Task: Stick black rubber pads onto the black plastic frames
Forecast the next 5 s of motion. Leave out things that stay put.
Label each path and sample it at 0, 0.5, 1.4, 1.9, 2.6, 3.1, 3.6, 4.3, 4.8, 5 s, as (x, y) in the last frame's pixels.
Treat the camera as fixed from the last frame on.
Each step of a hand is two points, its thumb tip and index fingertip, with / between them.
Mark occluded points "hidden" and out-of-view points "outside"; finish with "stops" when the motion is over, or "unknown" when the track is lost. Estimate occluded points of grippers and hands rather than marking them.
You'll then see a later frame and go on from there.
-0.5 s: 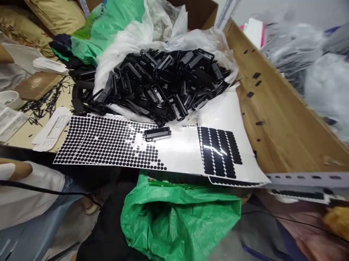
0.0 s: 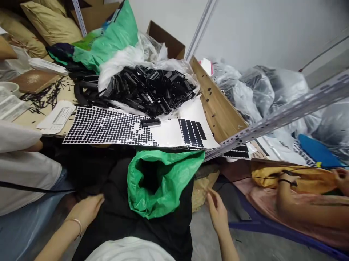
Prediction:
black plastic frame: (151, 123) (151, 123) (155, 122) (154, 119) (158, 122) (156, 122) (155, 121) (155, 122) (156, 123) (156, 125)
open green woven sack: (161, 181) (162, 183) (163, 174) stops
right hand: (202, 196)/(201, 190) (184, 200)/(171, 202) (164, 143)/(161, 144) (158, 143)/(156, 143) (163, 121)/(163, 123) (160, 119)/(160, 121) (160, 119)/(159, 121) (160, 119)/(159, 121) (160, 120)/(163, 124) (160, 121)/(164, 123)

